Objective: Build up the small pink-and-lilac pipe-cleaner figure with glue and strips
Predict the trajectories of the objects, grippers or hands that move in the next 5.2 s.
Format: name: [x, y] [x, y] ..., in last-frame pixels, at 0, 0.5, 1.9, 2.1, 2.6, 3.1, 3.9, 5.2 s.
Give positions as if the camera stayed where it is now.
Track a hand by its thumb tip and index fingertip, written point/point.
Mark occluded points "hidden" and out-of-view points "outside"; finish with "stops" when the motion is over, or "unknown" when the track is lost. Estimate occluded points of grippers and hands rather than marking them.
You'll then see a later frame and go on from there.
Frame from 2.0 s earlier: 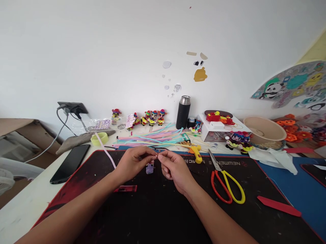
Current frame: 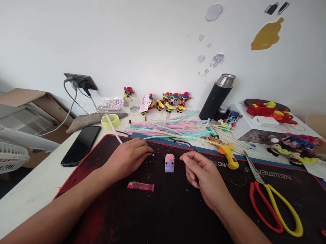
tiny pink bead: [153, 155] hidden [191, 153] [193, 153] [193, 150] hidden hidden hidden
thin craft wire: [180, 158] [180, 158] [196, 155] [195, 155] [197, 152] [195, 154] [196, 155] hidden
left hand: [151, 152]/[153, 153] [153, 154]/[154, 157] [199, 153]/[185, 158] [202, 152]/[186, 158] [197, 151]/[188, 155] [191, 153]/[192, 155] [193, 154]/[193, 155] [187, 151]/[191, 153]
right hand: [183, 155]/[181, 161] [182, 155]/[181, 161] [197, 153]/[194, 154] [196, 154]/[194, 154] [200, 151]/[196, 154] [198, 154]/[194, 155] [199, 154]/[195, 157] [198, 157]/[195, 158]

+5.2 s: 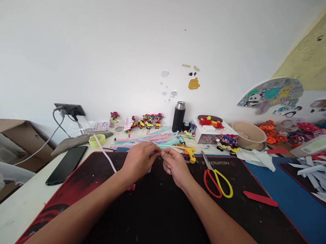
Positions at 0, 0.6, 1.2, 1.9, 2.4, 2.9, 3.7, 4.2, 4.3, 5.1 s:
left hand: [157, 152]/[160, 152] [156, 154]/[158, 155] [155, 154]/[158, 155] [155, 154]/[158, 155] [155, 154]/[157, 155] stops

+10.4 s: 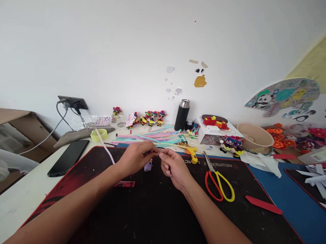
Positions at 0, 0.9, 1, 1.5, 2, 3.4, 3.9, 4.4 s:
red lighter: [125, 184] [125, 180] [125, 179] [126, 177] hidden hidden hidden hidden
left hand: [157, 152]/[158, 154] [139, 178]/[145, 180] [139, 178]/[145, 180] [135, 183]/[136, 180] [137, 178]/[143, 178] [137, 186]/[144, 183] [138, 178]/[143, 180] [142, 179]/[142, 182]

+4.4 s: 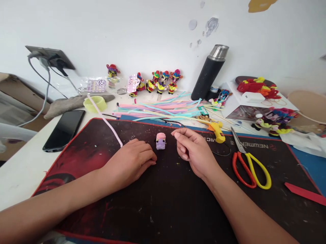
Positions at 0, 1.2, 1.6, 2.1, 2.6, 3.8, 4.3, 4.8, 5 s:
thin craft wire: [172, 134] [186, 129] [185, 130] [185, 132] [186, 132] [184, 128] [183, 127] [180, 128] [178, 128]
left hand: [154, 159]/[155, 162] [187, 126]/[179, 129] [183, 127]/[182, 130] [180, 129]/[182, 131] [182, 129]/[183, 131] [180, 126]/[179, 128] [177, 125]/[175, 127] [158, 159]/[160, 163] [156, 159]/[156, 163]
right hand: [174, 132]/[173, 135] [188, 126]/[182, 131] [187, 128]/[182, 131] [187, 130]/[186, 134] [188, 130]/[188, 134] [185, 128]/[177, 131] [187, 126]/[179, 130] [187, 126]/[179, 129] [184, 127]/[177, 130]

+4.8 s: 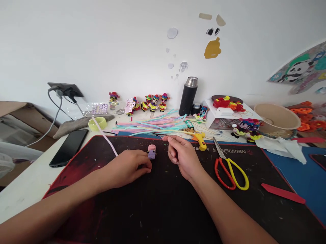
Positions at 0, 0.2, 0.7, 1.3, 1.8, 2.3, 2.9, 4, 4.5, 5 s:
thin craft wire: [163, 138] [162, 139] [160, 141] [160, 141] [159, 142] [159, 141] [159, 142] [158, 144] stops
right hand: [167, 137]/[163, 140] [166, 137]/[162, 140] [163, 139]/[160, 143] [163, 139]/[160, 142] [163, 140]/[159, 143] [163, 140]/[160, 144] [162, 140]/[159, 143] [161, 141]/[157, 145] [160, 142]/[157, 146] [160, 143]/[155, 147]

